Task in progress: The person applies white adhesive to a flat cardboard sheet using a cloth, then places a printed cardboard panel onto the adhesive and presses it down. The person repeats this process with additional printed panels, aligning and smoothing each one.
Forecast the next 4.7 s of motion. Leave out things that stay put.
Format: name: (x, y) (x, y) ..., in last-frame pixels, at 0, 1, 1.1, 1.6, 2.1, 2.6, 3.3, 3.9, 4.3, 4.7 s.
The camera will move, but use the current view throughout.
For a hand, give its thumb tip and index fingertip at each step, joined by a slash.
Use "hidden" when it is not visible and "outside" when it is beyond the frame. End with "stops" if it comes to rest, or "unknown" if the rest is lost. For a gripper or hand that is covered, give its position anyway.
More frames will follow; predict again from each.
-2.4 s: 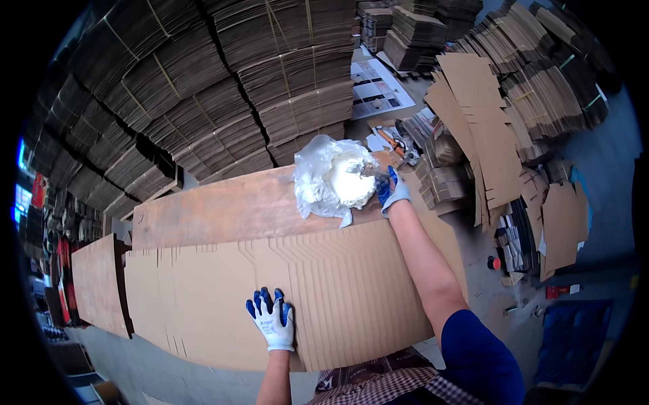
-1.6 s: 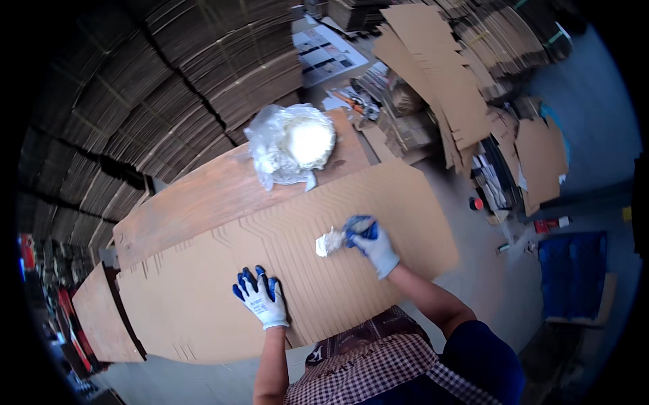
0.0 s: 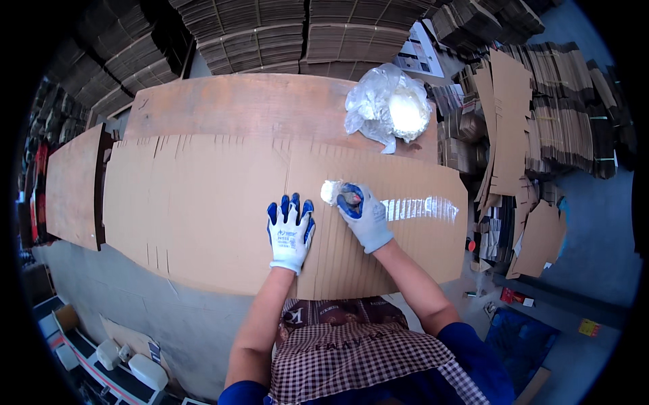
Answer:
glue brush with white-coated bristles: (341, 194) (359, 239) (358, 237) (350, 217) (378, 209) (392, 204) (412, 205) (454, 204) (466, 202) (419, 121)
left hand: (310, 224)/(308, 204) (306, 224)/(305, 205) (306, 224)/(305, 205) (304, 224)/(305, 205) (302, 224)/(303, 205) (297, 224)/(299, 206) (293, 223)/(295, 205) (290, 223)/(292, 207) (291, 226)/(292, 208) (297, 228)/(298, 209)
right hand: (340, 205)/(350, 189) (356, 258)/(367, 245) (357, 256)/(368, 242) (355, 230)/(362, 220) (381, 223)/(390, 210) (402, 212)/(405, 206) (415, 209)/(422, 203) (451, 205)/(459, 207) (464, 199)/(471, 201) (416, 123)/(425, 119)

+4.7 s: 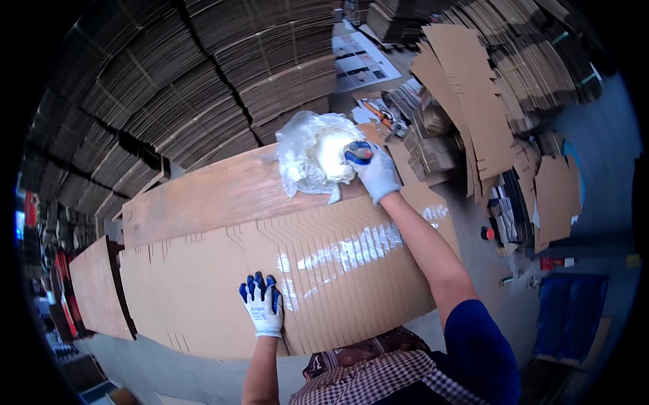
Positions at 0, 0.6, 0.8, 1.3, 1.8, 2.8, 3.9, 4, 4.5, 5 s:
glue brush with white-coated bristles: (354, 154) (356, 148) (369, 148) (365, 176) (319, 317) (355, 304) (339, 275) (378, 248) (316, 259) (300, 252)
right hand: (349, 158)/(360, 148) (359, 136)/(360, 142) (381, 139)/(374, 144) (378, 173)/(372, 183) (324, 322)/(326, 309) (362, 319)/(361, 305) (344, 293)/(337, 278) (376, 273)/(376, 258) (315, 266)/(323, 252) (295, 260)/(304, 244)

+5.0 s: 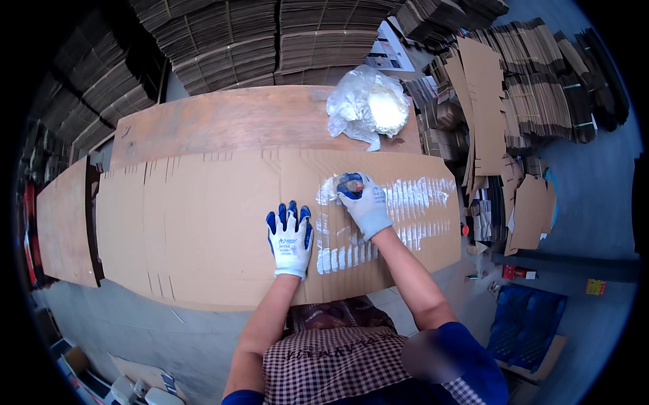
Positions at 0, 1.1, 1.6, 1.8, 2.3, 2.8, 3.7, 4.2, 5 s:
glue brush with white-coated bristles: (343, 187) (338, 219) (339, 246) (336, 257) (333, 272) (357, 274) (422, 247) (398, 241) (436, 205)
right hand: (338, 193)/(348, 180) (331, 230)/(340, 214) (333, 256)/(342, 240) (333, 267)/(339, 251) (331, 282)/(338, 266) (360, 297)/(358, 277) (420, 261)/(424, 247) (398, 253)/(399, 238) (433, 209)/(438, 201)

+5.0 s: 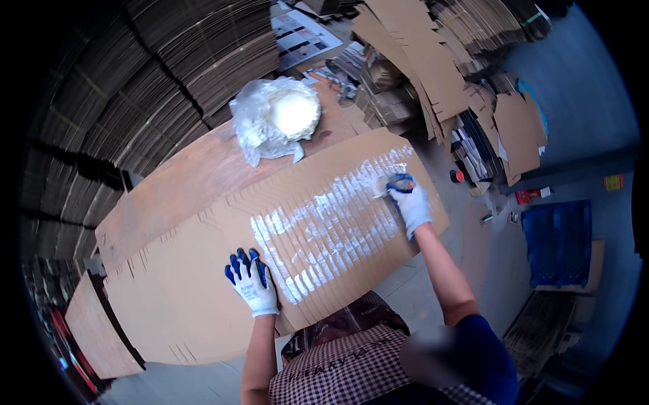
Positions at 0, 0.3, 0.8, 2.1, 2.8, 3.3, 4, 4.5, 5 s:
glue brush with white-coated bristles: (391, 184) (320, 210) (318, 214) (270, 215) (278, 239) (288, 259) (307, 291) (312, 292) (310, 253)
right hand: (390, 190)/(393, 179) (326, 217)/(334, 202) (316, 223)/(320, 205) (269, 222)/(267, 210) (280, 248)/(277, 233) (289, 268)/(286, 254) (307, 299)/(302, 281) (317, 308)/(310, 291) (317, 288)/(306, 271)

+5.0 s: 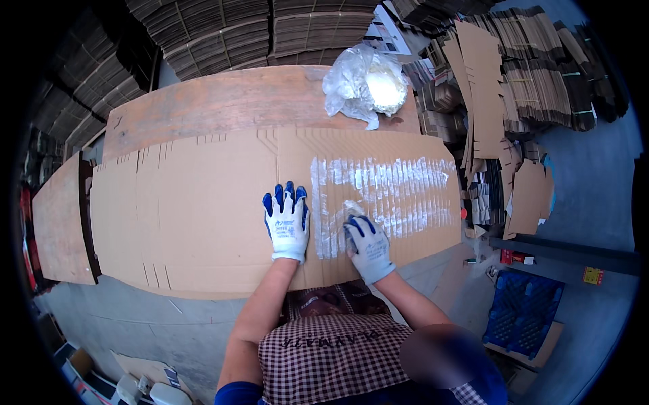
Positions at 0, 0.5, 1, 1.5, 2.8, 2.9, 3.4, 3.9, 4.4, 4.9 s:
glue brush with white-coated bristles: (353, 214) (329, 211) (342, 185) (359, 183) (364, 167) (380, 164) (400, 168) (362, 191) (366, 207) (394, 217)
right hand: (345, 251)/(343, 230) (338, 237)/(331, 218) (344, 209)/(342, 192) (352, 192)/(352, 176) (367, 172)/(380, 165) (378, 166)/(391, 161) (390, 173)/(399, 163) (359, 214)/(358, 197) (367, 227)/(372, 211) (383, 239)/(386, 224)

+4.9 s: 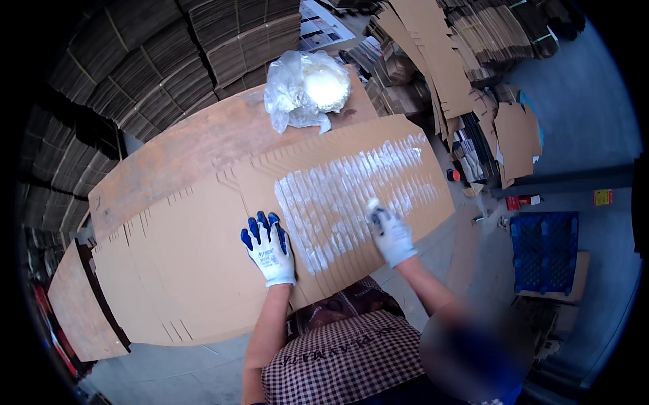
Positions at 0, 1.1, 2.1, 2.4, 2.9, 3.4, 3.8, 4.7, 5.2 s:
glue brush with white-coated bristles: (375, 210) (336, 270) (367, 216) (360, 242) (347, 235) (369, 227) (355, 210) (375, 248) (381, 239)
right hand: (371, 235)/(369, 219) (350, 293)/(340, 280) (369, 236)/(368, 223) (363, 248)/(368, 229) (348, 246)/(352, 227) (359, 239)/(365, 222) (349, 222)/(355, 203) (376, 252)/(386, 239) (374, 248)/(385, 234)

